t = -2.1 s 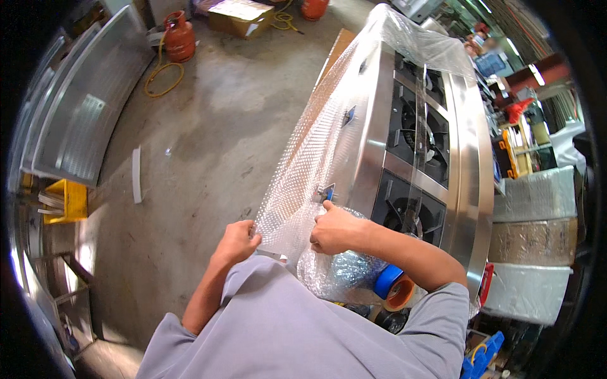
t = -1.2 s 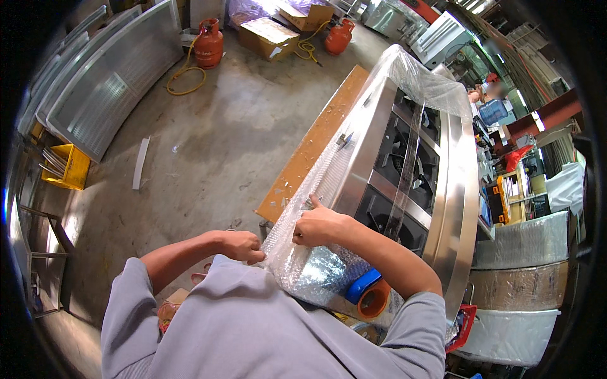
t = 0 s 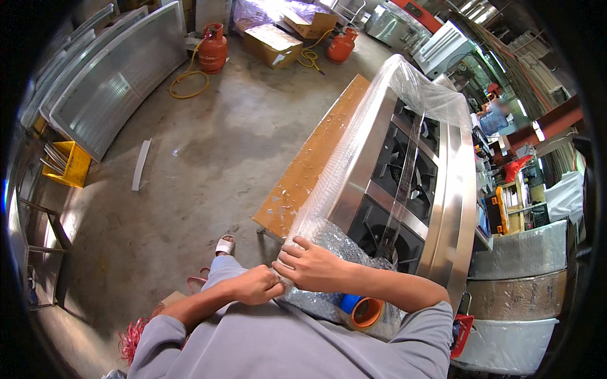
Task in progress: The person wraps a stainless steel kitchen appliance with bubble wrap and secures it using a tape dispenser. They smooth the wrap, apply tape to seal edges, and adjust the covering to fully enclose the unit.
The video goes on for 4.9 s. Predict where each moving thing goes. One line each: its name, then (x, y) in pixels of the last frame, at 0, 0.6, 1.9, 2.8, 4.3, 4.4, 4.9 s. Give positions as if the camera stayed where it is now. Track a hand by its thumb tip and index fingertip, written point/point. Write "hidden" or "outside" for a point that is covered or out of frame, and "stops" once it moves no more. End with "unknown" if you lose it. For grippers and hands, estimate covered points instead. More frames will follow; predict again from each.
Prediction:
blue and orange tape dispenser: (361, 309) (361, 309) (361, 309) (361, 309) (376, 294) (389, 292) (260, 250)
sheet of clear bubble wrap: (318, 213) (316, 216) (308, 228) (314, 235) (319, 236) (314, 242) (315, 217)
left hand: (283, 289)/(269, 292) (286, 292)/(273, 294) (272, 283)/(279, 268) (287, 305)/(285, 272) (288, 304)/(297, 287) (291, 305)/(300, 289) (298, 303)/(310, 285)
right hand: (292, 277)/(281, 262) (297, 281)/(292, 275) (297, 282)/(289, 274) (308, 296)/(292, 276) (358, 303)/(367, 310) (373, 304)/(384, 305) (244, 237)/(267, 236)

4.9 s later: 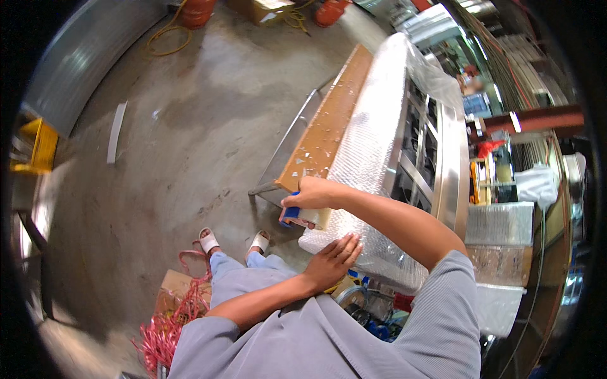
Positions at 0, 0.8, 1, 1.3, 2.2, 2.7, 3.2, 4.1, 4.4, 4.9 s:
blue and orange tape dispenser: (303, 215) (319, 216) (323, 212) (323, 213) (349, 211) (399, 236) (401, 246) (408, 258) (435, 255) (442, 256)
sheet of clear bubble wrap: (358, 180) (356, 172) (356, 162) (357, 158) (348, 147) (356, 189) (359, 194) (359, 205) (358, 203) (355, 198)
left hand: (346, 263)/(359, 244) (353, 259)/(363, 241) (353, 257)/(363, 239) (355, 259)/(364, 240) (357, 259)/(364, 240) (346, 261)/(355, 243) (364, 274)/(378, 232) (368, 273)/(382, 237) (367, 274)/(382, 238) (383, 259)/(378, 262)
right hand: (288, 203)/(307, 200) (304, 206)/(308, 201) (307, 203)/(313, 199) (305, 213)/(316, 204) (331, 212)/(339, 207) (407, 251)/(396, 230) (405, 264)/(395, 244) (414, 277)/(411, 263) (435, 268)/(430, 254) (445, 278)/(448, 257)

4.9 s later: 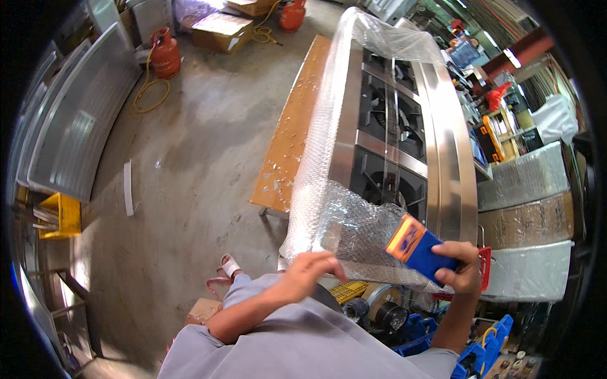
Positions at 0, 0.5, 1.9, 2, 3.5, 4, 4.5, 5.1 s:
blue and orange tape dispenser: (420, 249) (337, 259) (387, 231) (400, 234) (337, 289) (301, 298) (296, 305) (284, 301)
left hand: (339, 266)/(345, 268) (303, 238)/(319, 241) (355, 222)/(353, 191) (369, 249)/(369, 210) (303, 273)/(332, 265) (277, 271)/(296, 274) (270, 277)/(281, 286) (268, 264)/(266, 274)
right hand: (432, 278)/(433, 248) (360, 279)/(344, 256) (395, 231)/(389, 226) (406, 234)/(399, 228) (362, 311)/(343, 297) (313, 321)/(319, 282) (300, 324)/(316, 303) (292, 314)/(300, 309)

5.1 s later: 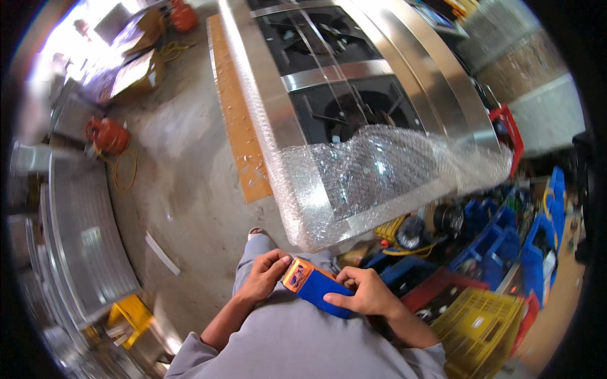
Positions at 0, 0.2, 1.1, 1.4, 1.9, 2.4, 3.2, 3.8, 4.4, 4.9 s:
blue and orange tape dispenser: (316, 286) (295, 287) (297, 283) (305, 260) (349, 248) (376, 249) (380, 263) (452, 216) (443, 46) (350, 64)
left hand: (286, 258)/(290, 267) (274, 257)/(274, 266) (262, 185)/(264, 186) (275, 160)/(274, 160) (284, 219)/(286, 212) (336, 236)/(340, 215) (363, 238)/(376, 206) (359, 230)/(351, 197) (355, 202)/(304, 189) (347, 196)/(302, 200)
right hand: (327, 297)/(336, 285) (304, 296)/(308, 288) (283, 287)/(301, 285) (294, 264)/(309, 267) (335, 257)/(353, 254) (378, 247)/(377, 256) (381, 260)/(374, 264) (456, 212)/(448, 214) (457, 74)/(451, 55) (360, 77)/(349, 64)

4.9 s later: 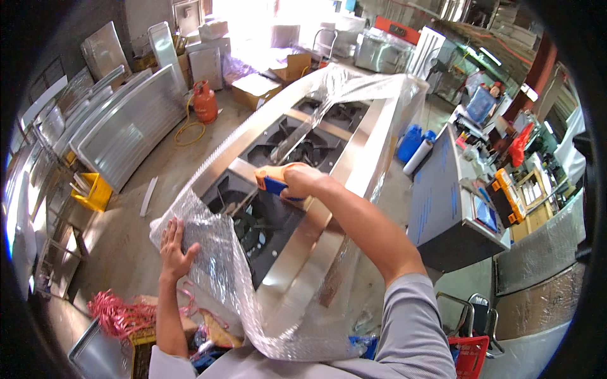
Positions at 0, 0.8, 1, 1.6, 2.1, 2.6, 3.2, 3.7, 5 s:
blue and orange tape dispenser: (280, 180) (293, 187) stops
sheet of clear bubble wrap: (228, 275) (298, 329) (296, 326) (317, 311) (304, 303) (302, 320) (266, 299) (270, 278) (280, 279)
left hand: (197, 245)/(180, 220) (281, 322)/(259, 322) (292, 324)/(263, 326) (305, 347)/(309, 309) (296, 332)/(313, 292) (299, 348)/(310, 323) outside/(282, 278) (258, 373)/(265, 355) (285, 319)/(273, 298)
right hand: (281, 196)/(290, 184) (331, 337)/(315, 315) (322, 373)/(303, 345) (337, 335)/(342, 325) (327, 346)/(332, 308) (321, 333)/(323, 326) (322, 346)/(326, 338) (328, 311)/(328, 309) (336, 330)/(332, 317)

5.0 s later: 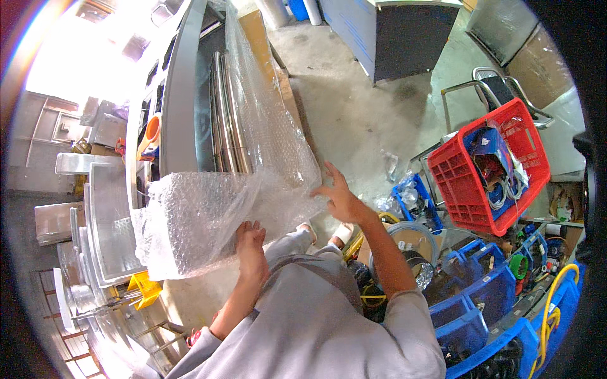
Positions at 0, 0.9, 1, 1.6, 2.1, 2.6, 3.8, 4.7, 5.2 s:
sheet of clear bubble wrap: (242, 199) (245, 197) (245, 196) (237, 194) (203, 205) (206, 198) (208, 203) (202, 204) (199, 209)
left hand: (254, 230)/(244, 220) (251, 228)/(242, 220) (249, 227)/(241, 220) (231, 212)/(228, 213) (206, 190)/(218, 185) (215, 178)/(232, 169) (246, 275)/(246, 250) (252, 262)/(266, 243) (254, 265)/(274, 240)
right hand: (331, 200)/(310, 191) (312, 202)/(305, 176) (313, 203)/(306, 178) (316, 218)/(318, 213) (274, 240)/(271, 233) (258, 251)/(256, 241) (263, 241)/(269, 236) (251, 259)/(237, 244) (247, 266)/(241, 247)

